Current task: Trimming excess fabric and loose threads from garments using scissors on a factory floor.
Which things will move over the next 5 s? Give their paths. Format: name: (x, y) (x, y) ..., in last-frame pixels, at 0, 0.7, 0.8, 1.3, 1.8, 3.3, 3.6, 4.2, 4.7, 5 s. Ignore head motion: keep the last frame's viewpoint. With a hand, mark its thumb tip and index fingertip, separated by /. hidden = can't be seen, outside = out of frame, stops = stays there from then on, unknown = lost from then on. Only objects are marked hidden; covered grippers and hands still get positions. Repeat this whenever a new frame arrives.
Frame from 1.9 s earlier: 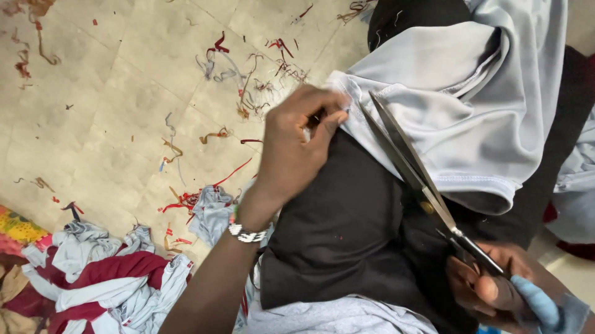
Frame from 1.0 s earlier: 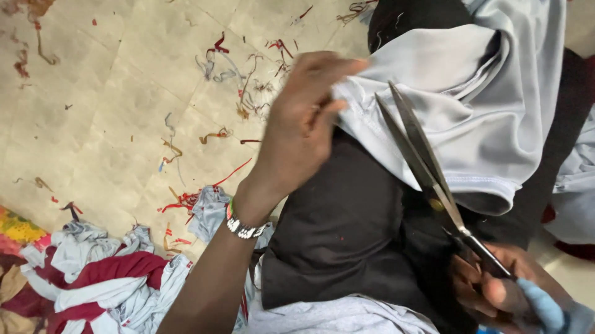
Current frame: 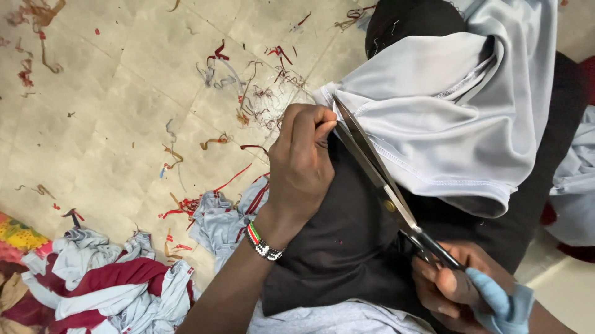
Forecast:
large tailor's scissors with blue-wrapped handle: (396, 202) (416, 152) (405, 123) outside hidden (530, 185) (510, 209) (496, 209) (485, 201) (488, 197)
light grey shirt with red sleeves: (451, 116) (466, 91) (466, 91) (529, 72) outside (476, 57) (473, 58) (464, 62) (466, 60) (468, 64)
left hand: (329, 122)/(329, 117) (304, 101)/(288, 121) (324, 110)/(310, 106) (429, 53)/(427, 39) outside (470, 182)/(471, 125) (462, 186)/(460, 131) (441, 183)/(447, 127) (439, 182)/(445, 132) (455, 189)/(448, 139)
right hand: (453, 271)/(436, 277) (403, 237)/(441, 224) (396, 197)/(450, 176) outside outside (487, 263)/(534, 253) (481, 283)/(527, 274) (465, 280)/(526, 274) (456, 279)/(513, 268) (463, 269)/(510, 267)

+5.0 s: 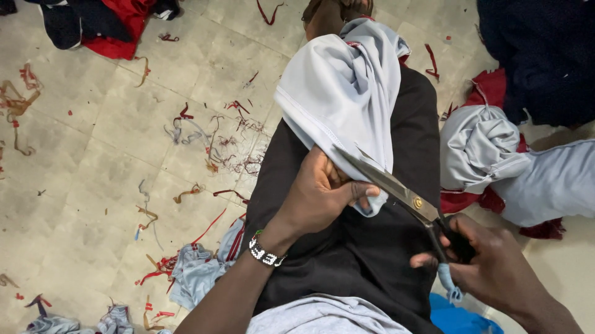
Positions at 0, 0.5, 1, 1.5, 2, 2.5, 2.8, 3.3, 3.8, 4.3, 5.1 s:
large tailor's scissors with blue-wrapped handle: (417, 202) (411, 197) (408, 199) (405, 200) (401, 200) (405, 195) (405, 193) (400, 190) (394, 186) (389, 184) (369, 134)
left hand: (372, 192)/(359, 156) (373, 193)/(361, 162) (354, 177)/(349, 143) (360, 183)/(351, 147) (362, 189)/(347, 143) (348, 165)/(344, 149) (355, 168)/(348, 135) (358, 176)/(342, 155) (358, 185)/(342, 133) (356, 187)/(336, 119) (356, 183)/(353, 132)
right hand: (416, 270)/(451, 259) (419, 261)/(446, 250) (402, 268)/(435, 249) (398, 277)/(435, 257) (398, 274)/(429, 260) (403, 267)/(428, 258) (397, 269)/(429, 253) (398, 266)/(426, 252) (395, 264)/(425, 251) (394, 258)/(416, 246) (360, 208)/(386, 197)

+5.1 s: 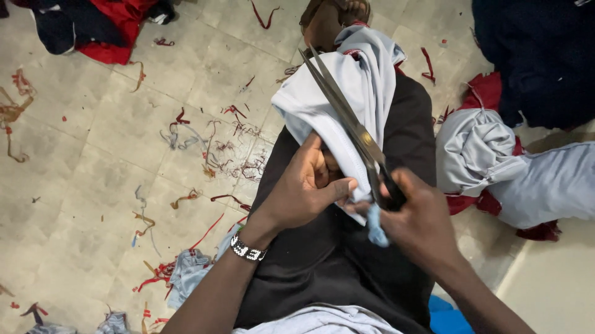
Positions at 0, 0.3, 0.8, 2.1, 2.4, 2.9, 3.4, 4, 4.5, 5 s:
large tailor's scissors with blue-wrapped handle: (364, 139) (384, 97) (445, 60) (504, 170) (448, 116) (404, 157) (389, 151) (395, 146) (441, 163) (425, 171)
light grey shirt with red sleeves: (342, 107) (346, 105) (386, 90) (393, 117) (388, 122) (377, 113) (374, 115) stops
left hand: (351, 188)/(348, 138) (295, 119)/(266, 75) (407, 177)/(418, 169) (268, 125)/(273, 130) (333, 158)/(340, 140) (314, 138)/(314, 135) (333, 157)/(336, 145) (334, 154)/(336, 151) (327, 149)/(328, 146) (324, 147)/(327, 141)
right hand: (357, 213)/(383, 201) (371, 170)/(387, 166) (419, 130)/(420, 135) (487, 240)/(506, 220) (438, 176)/(460, 168) (391, 211)/(413, 206) (387, 212)/(410, 207) (391, 209)/(413, 203) (496, 224)/(504, 201) (481, 207)/(501, 200)

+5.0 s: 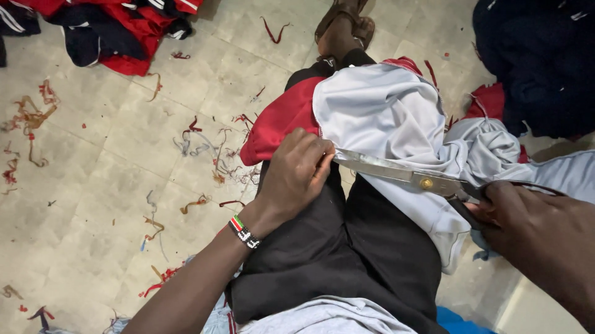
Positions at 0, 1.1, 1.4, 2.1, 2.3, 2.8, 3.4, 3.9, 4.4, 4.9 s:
large tailor's scissors with blue-wrapped handle: (427, 183) (428, 170) (435, 180) (438, 194) (440, 195) (432, 199) (429, 197) (427, 180) (365, 111) (389, 101)
light grey shirt with red sleeves: (374, 128) (372, 130) (374, 128) (373, 130) (375, 130) (375, 129) (376, 131) (372, 129) (424, 120) (463, 148)
left hand: (329, 155)/(332, 150) (312, 164)/(311, 154) (343, 167)/(342, 163) (344, 169)/(341, 165) (344, 169)/(342, 157) (335, 164)/(337, 156) (337, 160)/(336, 149) (231, 159)/(238, 165) (288, 99)/(292, 111) (324, 143)/(325, 141)
right hand: (481, 219)/(501, 211) (469, 225)/(481, 210) (480, 233)/(497, 216) (491, 255)/(499, 232) (490, 256)/(499, 233) (487, 259)/(493, 234) (489, 260)/(494, 236) (446, 239)/(469, 232) (362, 179)/(384, 179) (374, 160)/(393, 161)

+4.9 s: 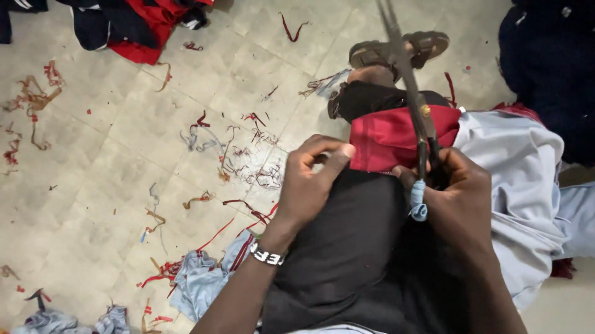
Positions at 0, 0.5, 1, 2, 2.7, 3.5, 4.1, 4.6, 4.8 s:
large tailor's scissors with blue-wrapped handle: (421, 113) (428, 108) (432, 108) (433, 106) (402, 171) (404, 174) (412, 178) (415, 247) (400, 232)
light grey shirt with red sleeves: (493, 167) (500, 172) (498, 178) (497, 181) (483, 180) (462, 181) (459, 176) (459, 180) (459, 181)
left hand: (348, 153)/(349, 151) (372, 150)/(358, 142) (371, 146)/(363, 143) (405, 140)/(402, 154) (370, 183)/(364, 126) (344, 170)/(350, 167) (339, 171)/(343, 168) (341, 174)/(343, 171) (342, 178)/(347, 177)
right hand: (399, 174)/(419, 177) (398, 168)/(419, 175) (399, 165)/(417, 172) (403, 170)/(424, 173) (405, 219)/(402, 218) (408, 222)/(421, 227) (429, 241)/(425, 226) (457, 319)/(455, 312) (441, 286)/(440, 303)

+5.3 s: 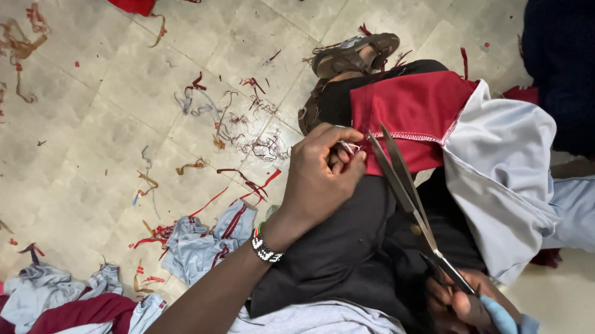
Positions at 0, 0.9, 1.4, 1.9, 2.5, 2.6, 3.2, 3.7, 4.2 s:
large tailor's scissors with blue-wrapped handle: (419, 225) (415, 244) (399, 227) (415, 233) (410, 234) (407, 231) (398, 205) (434, 151) (414, 207)
left hand: (352, 157)/(361, 145) (347, 152)/(354, 148) (344, 155)/(353, 149) (360, 136)/(366, 104) (352, 130)/(358, 128) (353, 131)/(357, 131) (343, 131)/(351, 128) (231, 147)/(220, 111) (352, 123)/(355, 125)
right hand: (461, 305)/(449, 292) (463, 320)/(452, 326) (429, 303)/(425, 307) (452, 309)/(446, 307) (448, 311)/(441, 308) (441, 307)/(436, 310) (405, 274)/(412, 278) (406, 233)/(435, 239) (430, 285)/(429, 290)

